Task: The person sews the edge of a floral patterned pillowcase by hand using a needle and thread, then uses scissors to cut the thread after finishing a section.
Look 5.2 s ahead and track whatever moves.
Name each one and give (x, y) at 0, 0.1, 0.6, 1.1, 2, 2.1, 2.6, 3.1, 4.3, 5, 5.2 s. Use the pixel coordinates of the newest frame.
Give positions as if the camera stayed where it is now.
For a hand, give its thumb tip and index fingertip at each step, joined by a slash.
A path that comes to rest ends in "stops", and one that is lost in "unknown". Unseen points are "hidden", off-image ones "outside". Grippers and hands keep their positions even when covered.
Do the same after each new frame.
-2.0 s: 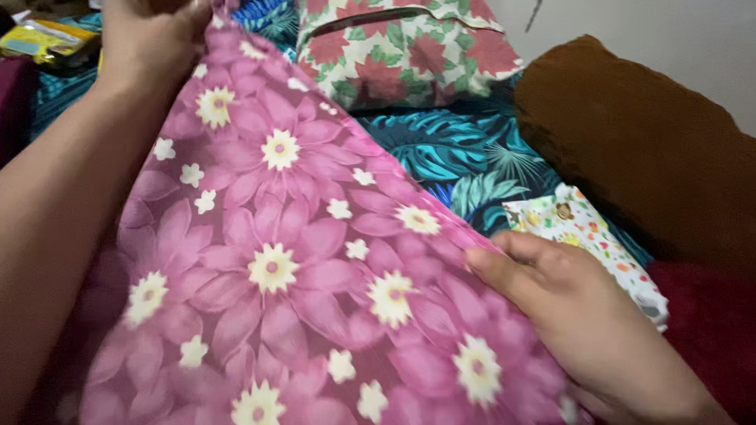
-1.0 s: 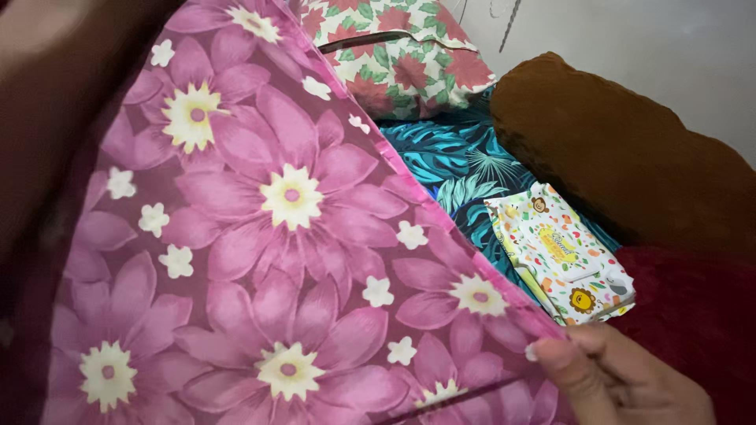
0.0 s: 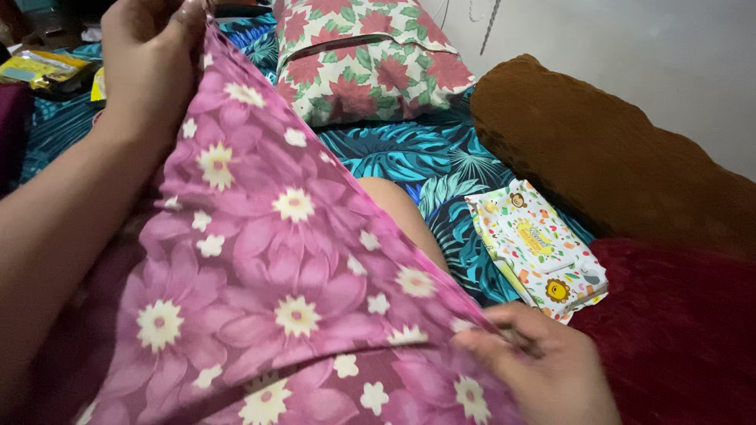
pink floral pillowcase: (266, 301) (261, 299) (262, 305) (268, 313) (261, 311) (262, 311) (262, 308) (211, 262) (275, 263) (251, 241) (251, 241)
red poinsettia print pillow: (369, 57) (369, 57) (369, 57) (369, 57) (369, 57) (369, 57) (369, 57) (359, 28) (340, 65) (342, 89) (344, 91)
left hand: (193, 7)/(201, 6) outside/(182, 1) (141, 30)/(145, 30) (131, 46)/(115, 45) (147, 16)/(161, 20) (140, 16)/(153, 15) (158, 43)/(176, 51) (174, 79)/(197, 78) (247, 133)/(263, 119) (236, 118)/(242, 118) (250, 116)/(255, 125)
right hand: (466, 347)/(476, 330) (466, 359)/(475, 347) (512, 352)/(517, 330) (519, 369)/(507, 339) (518, 339)/(508, 352) (522, 353)/(519, 352) (545, 221)/(528, 244) (340, 65)/(344, 95) (409, 127)/(404, 102) (411, 127)/(417, 127) (418, 127)/(426, 122)

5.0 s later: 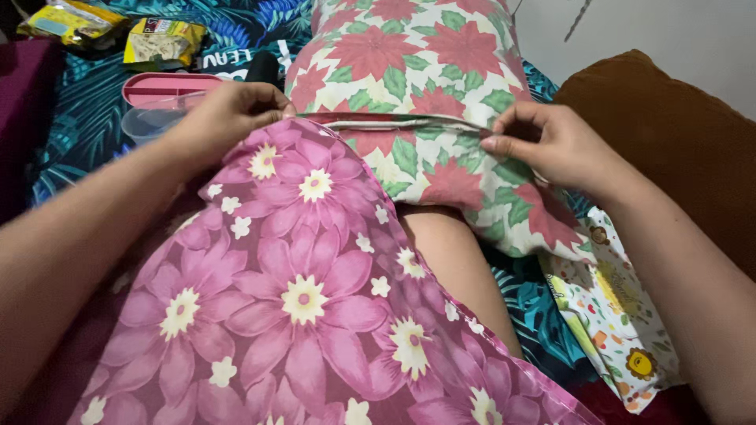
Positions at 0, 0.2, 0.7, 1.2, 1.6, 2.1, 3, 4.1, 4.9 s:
red poinsettia print pillow: (419, 100) (421, 103) (415, 96) (408, 90) (415, 88) (416, 93) (427, 89) (447, 122) (449, 119)
left hand: (287, 117)/(293, 116) (303, 114)/(307, 123) (322, 101)/(328, 92) (299, 162)/(270, 158) (300, 135)/(300, 139) (318, 124)/(317, 136) (307, 128)/(310, 141) (271, 76)/(280, 100) (301, 41)/(330, 68)
right hand: (493, 147)/(499, 145) (502, 147)/(511, 140) (399, 125)/(411, 112) (441, 114)/(442, 124) (448, 116)/(446, 126) (471, 120)/(467, 130) (469, 104)/(465, 112) (501, 81)/(488, 101) (530, 73)/(506, 87)

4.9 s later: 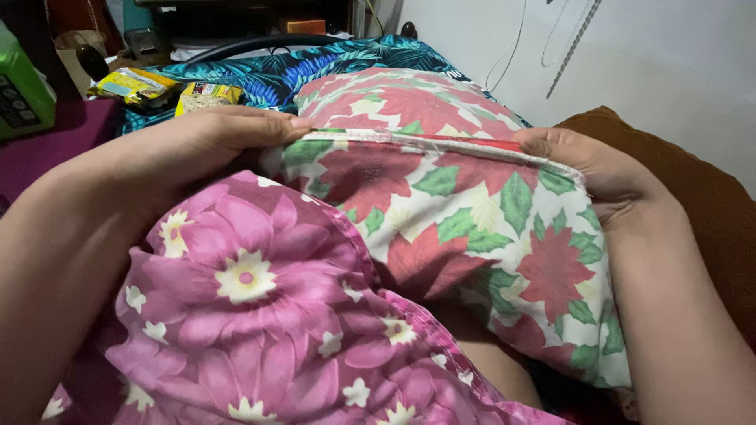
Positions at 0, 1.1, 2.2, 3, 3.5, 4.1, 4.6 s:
pink floral pillowcase: (260, 336) (260, 336) (260, 336) (260, 336) (277, 384) (308, 392) (297, 406)
red poinsettia print pillow: (443, 189) (471, 216) (483, 203) (502, 251) stops
left hand: (301, 122)/(329, 142) (443, 157)/(417, 153) (357, 149)/(361, 160) (396, 196)/(407, 179) (374, 251)/(398, 235) (391, 203)/(388, 220) (345, 211)/(358, 246)
right hand: (521, 143)/(499, 154) (448, 117)/(432, 132) (581, 132)/(551, 157) (608, 227)/(579, 242) (573, 394)/(559, 398) outside outside

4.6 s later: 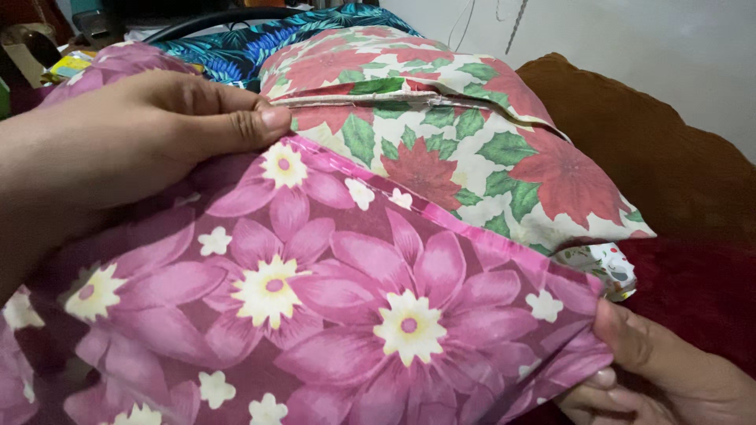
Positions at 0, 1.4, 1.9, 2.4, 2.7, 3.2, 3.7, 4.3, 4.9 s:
pink floral pillowcase: (260, 313) (229, 311) (212, 321) (204, 333) (221, 333) (190, 354) (189, 324) (207, 296) (248, 310)
left hand: (281, 118)/(302, 162) (237, 122)/(247, 117) (227, 134)/(204, 119) (212, 126)/(159, 123) (233, 157)/(192, 154) (272, 221)/(247, 221) (197, 87)/(200, 87) (163, 40)/(181, 54) (170, 25)/(187, 31)
right hand: (616, 318)/(542, 325) (582, 260)/(573, 252) (563, 363)/(559, 331) (552, 387)/(549, 350) (526, 355)/(488, 327) (363, 258)/(346, 229) (389, 284)/(377, 253) (484, 270)/(471, 266) (572, 332)/(561, 324)

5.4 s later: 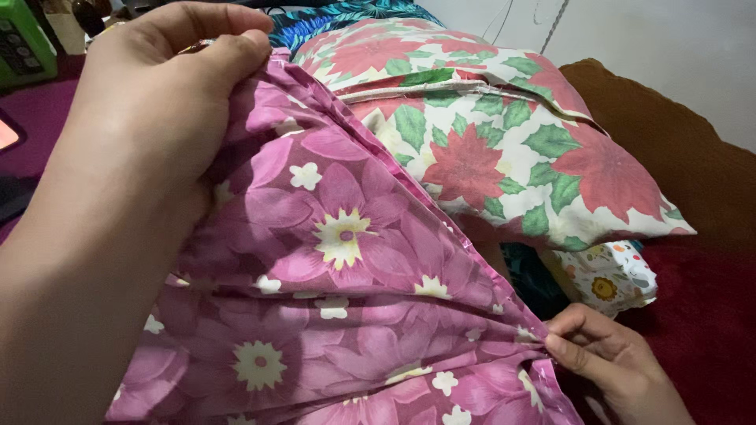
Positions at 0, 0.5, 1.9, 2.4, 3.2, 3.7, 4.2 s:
pink floral pillowcase: (307, 301) (277, 313) (240, 324) (161, 323) stops
left hand: (252, 34)/(263, 32) outside (305, 186)/(290, 135) (301, 175)/(324, 197) (240, 181)/(275, 297) (244, 187)/(273, 299) (256, 194)/(280, 303)
right hand: (558, 339)/(547, 340) (509, 345)/(513, 340) (426, 248)/(417, 244) (572, 136)/(528, 257) (554, 167)/(533, 276) (555, 169)/(529, 281) (546, 180)/(530, 289)

